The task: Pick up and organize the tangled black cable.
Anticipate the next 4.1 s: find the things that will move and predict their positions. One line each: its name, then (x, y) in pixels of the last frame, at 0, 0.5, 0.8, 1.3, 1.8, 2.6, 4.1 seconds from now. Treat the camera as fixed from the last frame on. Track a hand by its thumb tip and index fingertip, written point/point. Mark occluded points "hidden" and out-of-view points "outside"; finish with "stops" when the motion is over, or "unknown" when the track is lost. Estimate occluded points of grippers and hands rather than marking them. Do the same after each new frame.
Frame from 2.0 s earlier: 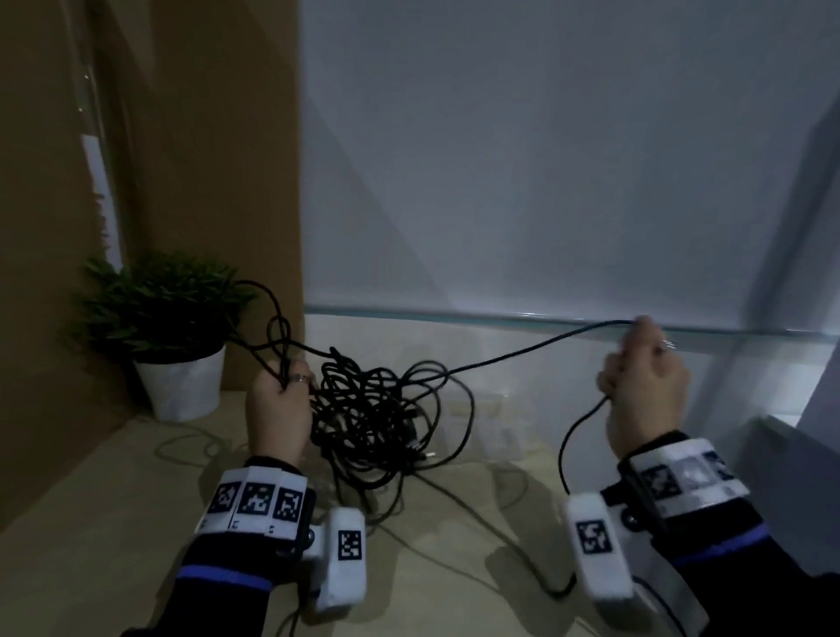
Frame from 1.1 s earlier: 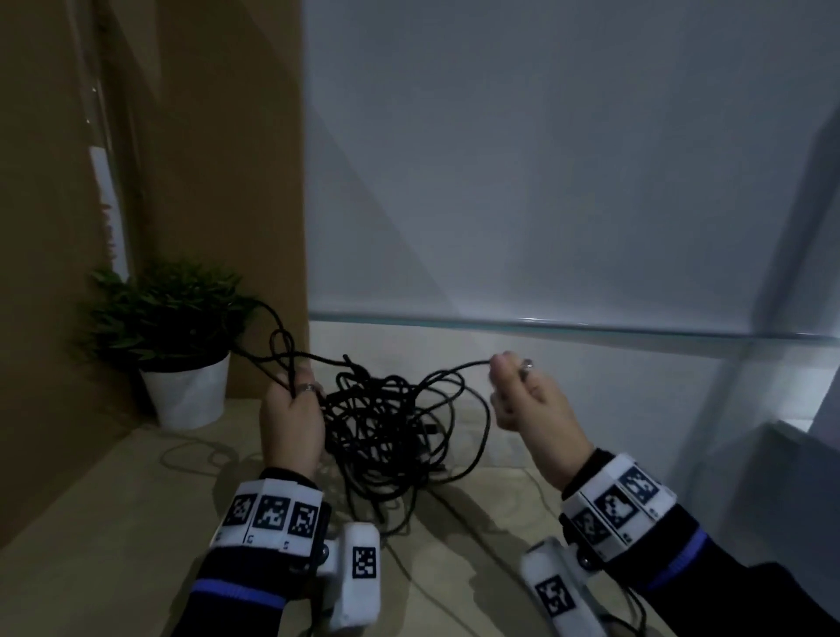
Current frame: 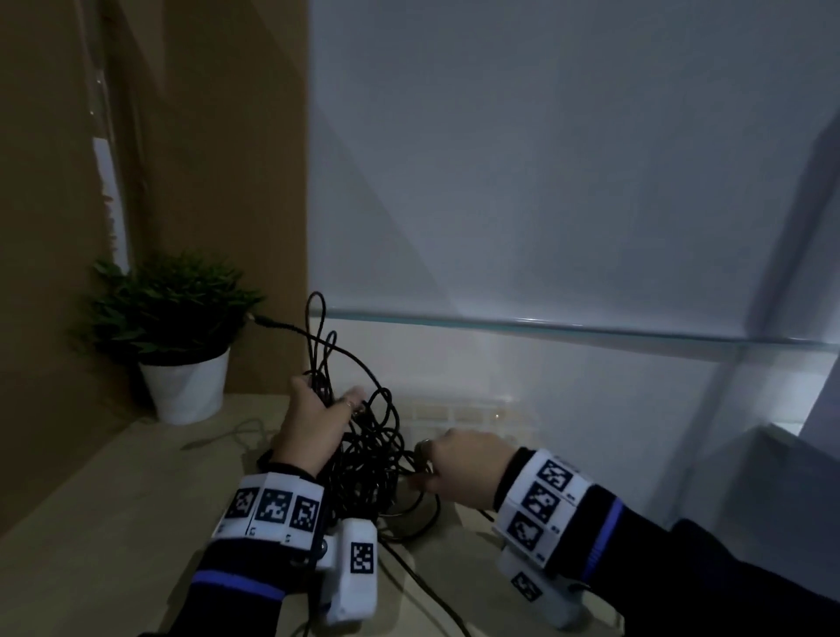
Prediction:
tangled black cable bundle: (365, 457) (379, 444) (339, 437) (332, 385) (357, 373) (420, 379) (425, 411)
left hand: (358, 383)/(319, 374) (382, 399)/(369, 380) (324, 375)/(315, 372) (282, 348)/(270, 341) (305, 345)/(298, 349) (413, 438)/(441, 457) (390, 386)/(379, 368)
right hand: (419, 476)/(427, 466) (482, 377)/(476, 400) (581, 325)/(564, 346) (441, 405)/(434, 390) (429, 378)/(420, 404) (477, 359)/(467, 375) (476, 369)/(478, 378)

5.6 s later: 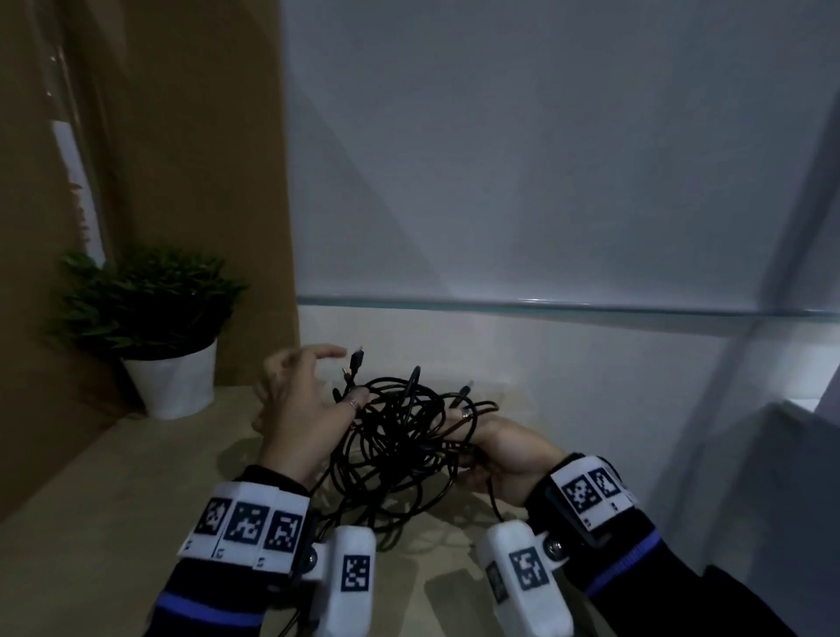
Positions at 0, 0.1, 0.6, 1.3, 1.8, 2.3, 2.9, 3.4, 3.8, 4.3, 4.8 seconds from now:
tangled black cable bundle: (396, 444) (395, 448) (384, 456) (383, 455) (381, 467) (393, 481) (393, 473) (399, 485) (396, 490) (392, 479) (395, 477)
left hand: (373, 382)/(356, 345) (405, 387)/(389, 329) (354, 348)/(366, 364) (326, 339)/(349, 345) (370, 350)/(395, 354) (435, 429)/(437, 392) (397, 338)/(404, 358) (441, 445)/(447, 430) (434, 436)/(438, 443) (398, 394)/(402, 396) (394, 409)/(406, 401)
right hand: (425, 432)/(432, 433) (426, 428)/(430, 426) (433, 437)/(424, 441) (445, 428)/(439, 442) (381, 434)/(386, 437) (414, 240)/(445, 277) (389, 411)/(392, 420) (554, 186)/(550, 218) (532, 282)/(528, 261) (447, 438)/(450, 410) (454, 430)/(449, 431)

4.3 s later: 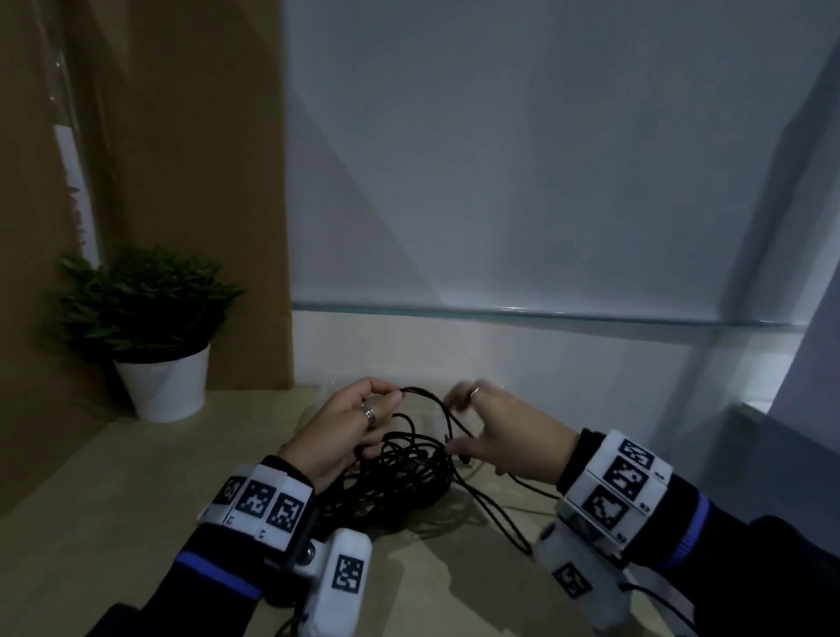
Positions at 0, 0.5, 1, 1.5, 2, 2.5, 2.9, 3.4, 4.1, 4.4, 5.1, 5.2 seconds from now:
tangled black cable bundle: (391, 475) (393, 474) (389, 473) (388, 477) (399, 464) (400, 483) (369, 467) (365, 464) (341, 443) (343, 448) (359, 439) (368, 439)
left hand: (397, 395)/(401, 397) (392, 410)/(404, 402) (376, 415)/(403, 412) (374, 409)/(403, 407) (402, 412)/(413, 399) (384, 376)/(412, 392) (273, 318)/(312, 312) (303, 322)/(350, 332) (353, 373)/(368, 383) (369, 389)/(377, 388) (369, 408)/(331, 397) (380, 413)/(344, 395)
right hand: (442, 437)/(445, 411) (448, 430)/(443, 431) (674, 245)/(671, 248) (441, 462)/(451, 459) (460, 328)/(455, 356) (535, 252)/(519, 274) (453, 396)/(488, 425) (340, 335)/(346, 354) (541, 229)/(519, 252) (394, 373)/(397, 327) (418, 375)/(407, 387) (431, 365)/(421, 376)

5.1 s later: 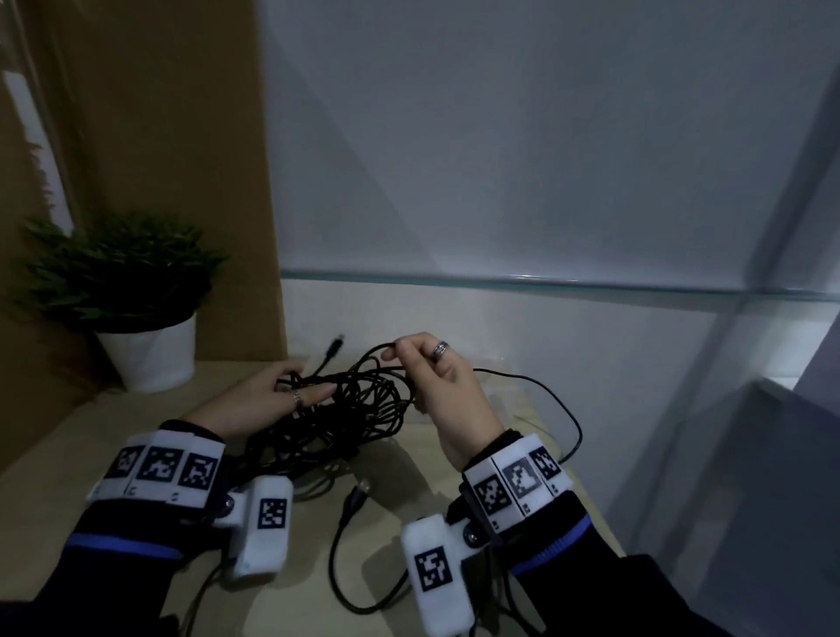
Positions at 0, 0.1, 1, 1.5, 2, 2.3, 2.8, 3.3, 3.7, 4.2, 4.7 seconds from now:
tangled black cable bundle: (339, 414) (348, 414) (332, 349) (368, 341) (386, 348) (392, 336) (412, 366) (414, 336) (489, 307) (385, 371) (349, 383)
left hand: (349, 381)/(316, 369) (359, 386)/(329, 367) (309, 317)/(284, 308) (362, 376)/(367, 328) (395, 388)/(393, 358) (394, 362)/(385, 309) (413, 390)/(439, 337) (437, 491)/(435, 476) (341, 486)/(354, 478) (390, 337)/(381, 300) (329, 323)/(339, 318)
right hand: (401, 346)/(387, 359) (415, 336)/(402, 347) (384, 356)/(373, 369) (408, 347)/(404, 362) (412, 349)/(421, 367) (427, 340)/(416, 336) (421, 347)/(397, 349) (453, 330)/(421, 337) (515, 298)/(493, 293) (417, 331)/(405, 338) (410, 344)/(402, 350)

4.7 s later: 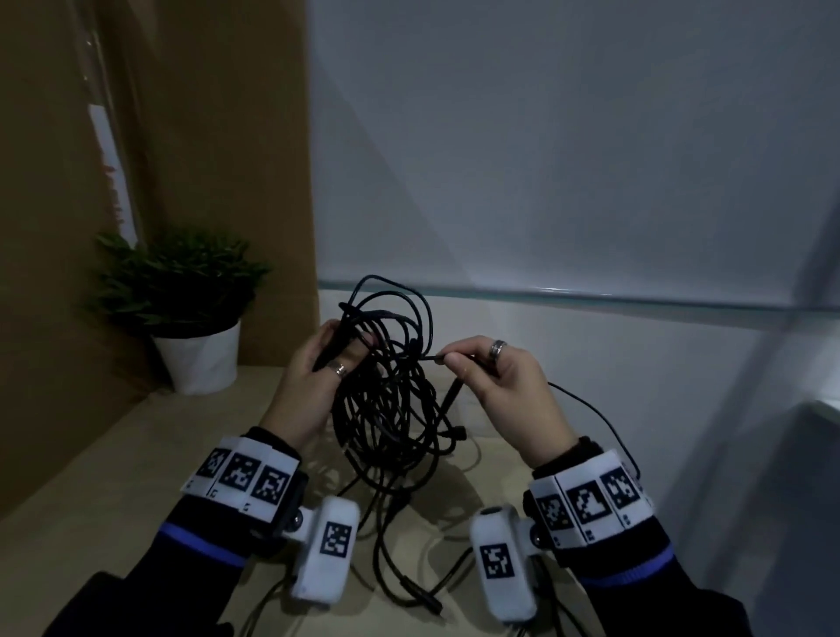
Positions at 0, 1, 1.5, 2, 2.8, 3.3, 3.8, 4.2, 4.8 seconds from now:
tangled black cable bundle: (387, 391) (395, 411) (424, 387) (441, 369) (462, 375) (396, 440) (335, 408) (344, 414) (381, 438)
single black USB cable: hidden hidden hidden hidden hidden hidden (563, 480) (522, 538) (610, 315)
left hand: (371, 333)/(379, 329) (380, 324)/(358, 354) (370, 368)/(349, 338) (403, 387)/(405, 394) (359, 349)/(372, 376) (376, 384)/(374, 375) (293, 358)/(284, 347) (321, 361)/(301, 353) (390, 347)/(368, 347)
right hand: (447, 355)/(439, 360) (413, 390)/(418, 392) (433, 360)/(437, 367) (452, 350)/(458, 358) (482, 344)/(473, 353) (429, 380)/(421, 390) (601, 301)/(600, 333) (531, 580)/(515, 529) (608, 268)/(633, 254)

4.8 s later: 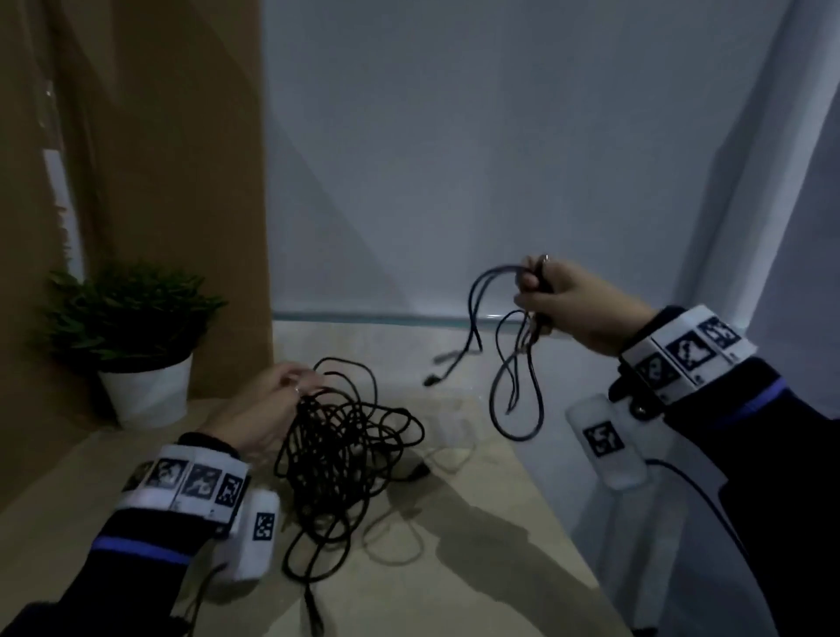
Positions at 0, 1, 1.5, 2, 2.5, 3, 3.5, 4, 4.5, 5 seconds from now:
tangled black cable bundle: (339, 453) (326, 451) (326, 451) (377, 452) (373, 423) (367, 416) (373, 408) (398, 418) (398, 406) (397, 426)
single black USB cable: (514, 335) (290, 230) (184, 438) (143, 471) stops
left hand: (346, 369)/(325, 371) (308, 235)/(308, 244) (193, 428)/(179, 372) (383, 389)/(370, 389) (360, 406)/(357, 387) (340, 371)/(363, 399) (335, 359)/(383, 379) (372, 416)/(367, 383) (376, 407)/(379, 359) (360, 412)/(382, 400)
right hand: (517, 299)/(531, 290) (422, 342)/(395, 358) (339, 472)/(339, 372) (395, 441)/(392, 410) (445, 380)/(442, 372) (443, 363)/(434, 381) (394, 458)/(393, 406) (398, 479)/(399, 457) (403, 420)/(402, 412) (400, 428)/(399, 425)

